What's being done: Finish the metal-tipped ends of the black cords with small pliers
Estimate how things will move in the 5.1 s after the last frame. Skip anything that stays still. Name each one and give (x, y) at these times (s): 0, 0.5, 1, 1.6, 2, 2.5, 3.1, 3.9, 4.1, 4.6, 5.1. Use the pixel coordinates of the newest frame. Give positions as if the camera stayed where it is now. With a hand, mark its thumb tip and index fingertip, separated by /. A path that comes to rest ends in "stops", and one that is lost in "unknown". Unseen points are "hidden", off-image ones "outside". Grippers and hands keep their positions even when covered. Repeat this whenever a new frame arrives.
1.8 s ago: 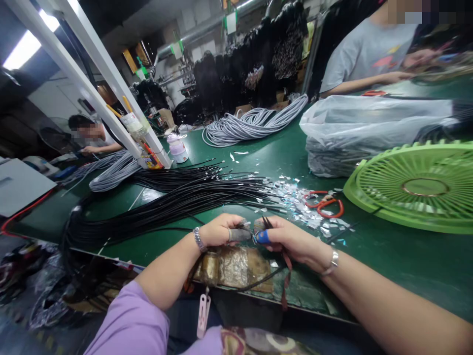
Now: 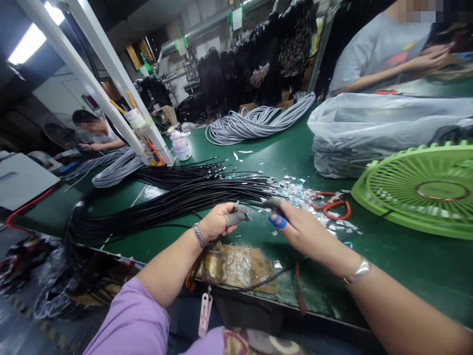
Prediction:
left hand: (249, 214)/(245, 218) (252, 214)/(244, 220) (254, 217)/(244, 222) (254, 221)/(247, 224) stops
right hand: (267, 213)/(265, 213) (261, 224)/(254, 222) (265, 225)/(253, 224) (251, 222)/(251, 221) (250, 224)/(250, 222) (253, 215)/(255, 224) (254, 215)/(254, 221) (253, 221)/(253, 211) (258, 219)/(255, 208) (258, 217)/(256, 206) (249, 220)/(249, 213)

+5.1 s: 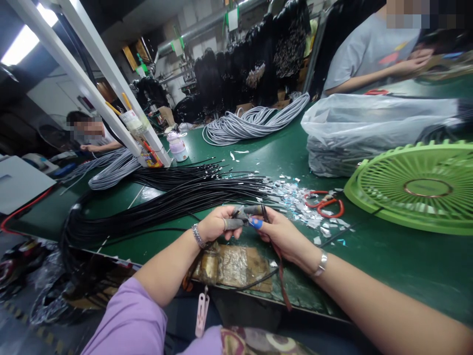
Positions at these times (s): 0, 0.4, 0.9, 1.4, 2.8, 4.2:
left hand: (249, 224)/(243, 223) (252, 223)/(245, 224) (240, 222)/(243, 225) (236, 230)/(241, 227) (247, 221)/(241, 222) (246, 223)/(241, 226)
right hand: (245, 220)/(246, 213) (251, 221)/(248, 208) (253, 220)/(251, 209) (259, 223)/(252, 214) (251, 215)/(257, 222) (253, 213)/(251, 213)

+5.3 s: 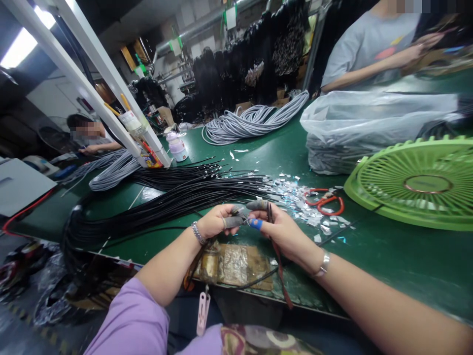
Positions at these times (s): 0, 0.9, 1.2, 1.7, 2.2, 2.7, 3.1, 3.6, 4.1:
small pliers with reddish strap: (271, 217) (271, 217) (269, 218) (270, 217) (276, 212) (282, 217) (279, 217) (264, 231) (276, 211)
left hand: (248, 219)/(243, 222) (250, 226)/(242, 227) (250, 217)/(242, 219) (251, 219)/(247, 221) (248, 224)/(245, 226) (242, 223)/(246, 224) (239, 223)/(243, 226) (235, 228)/(238, 228) (245, 221)/(241, 225)
right hand: (249, 220)/(249, 208) (249, 221)/(250, 209) (250, 218)/(251, 207) (252, 216)/(252, 206) (254, 210)/(257, 201) (257, 213)/(259, 201) (255, 216)/(254, 208) (261, 228)/(244, 213) (257, 212)/(257, 207)

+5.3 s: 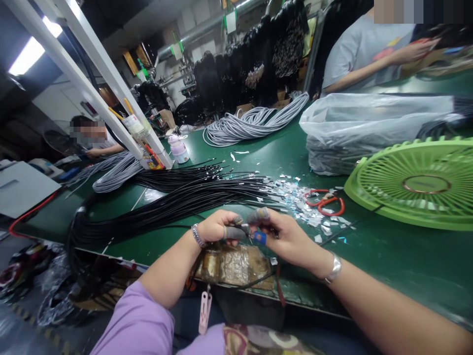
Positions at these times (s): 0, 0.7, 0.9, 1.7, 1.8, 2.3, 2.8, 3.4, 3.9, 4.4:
black cord with stripped end: (238, 227) (239, 232) (238, 232) (236, 226) (236, 225) (179, 236) outside (189, 333) (192, 332) (192, 336)
small pliers with reddish strap: (272, 231) (270, 227) (265, 227) (265, 228) (266, 227) (278, 232) (256, 266) (229, 308) hidden hidden
left hand: (249, 235)/(245, 236) (252, 248)/(244, 244) (251, 245)/(243, 243) (244, 231)/(239, 233) (244, 229)/(240, 231) (190, 238)/(193, 234) outside/(188, 348) (196, 338)/(204, 330) (200, 332)/(205, 332) (201, 343)/(206, 344)
right hand: (254, 232)/(251, 229) (251, 241)/(250, 229) (249, 241)/(251, 231) (246, 236)/(254, 236) (245, 235)/(253, 236) (254, 231)/(253, 227) (236, 354)/(255, 339) (205, 307)/(221, 312) (211, 297)/(214, 315) (204, 300)/(208, 317)

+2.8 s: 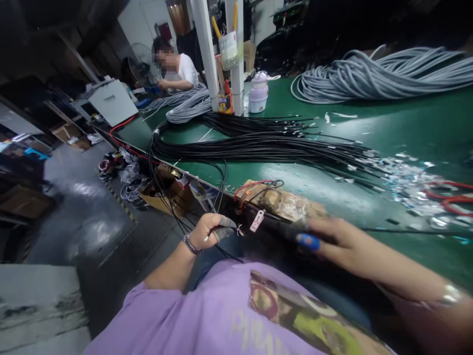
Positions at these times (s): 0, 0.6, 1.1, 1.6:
black cord with stripped end: (222, 228) (237, 226) stops
small pliers with reddish strap: (325, 208) (278, 225) hidden hidden
left hand: (234, 233)/(236, 232) (244, 229)/(247, 230) (246, 228)/(247, 232) (249, 232)/(246, 237)
right hand: (295, 238)/(300, 246) (260, 215)/(264, 227) (265, 213)/(257, 228) (261, 211)/(254, 225)

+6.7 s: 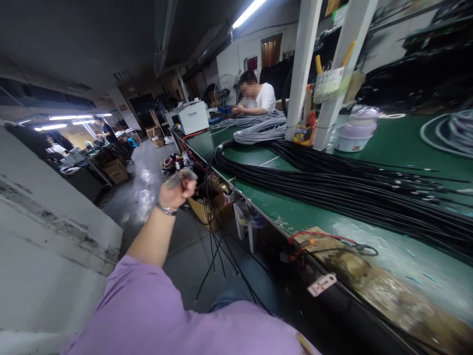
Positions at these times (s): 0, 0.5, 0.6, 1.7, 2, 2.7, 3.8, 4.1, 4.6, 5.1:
black cord with foil-wrapped end: hidden (449, 213) outside outside outside outside outside outside outside outside
left hand: (183, 166)/(191, 177) (462, 214)/(440, 224) outside outside outside outside/(469, 247) outside outside/(458, 267) outside/(470, 256) outside/(472, 254)

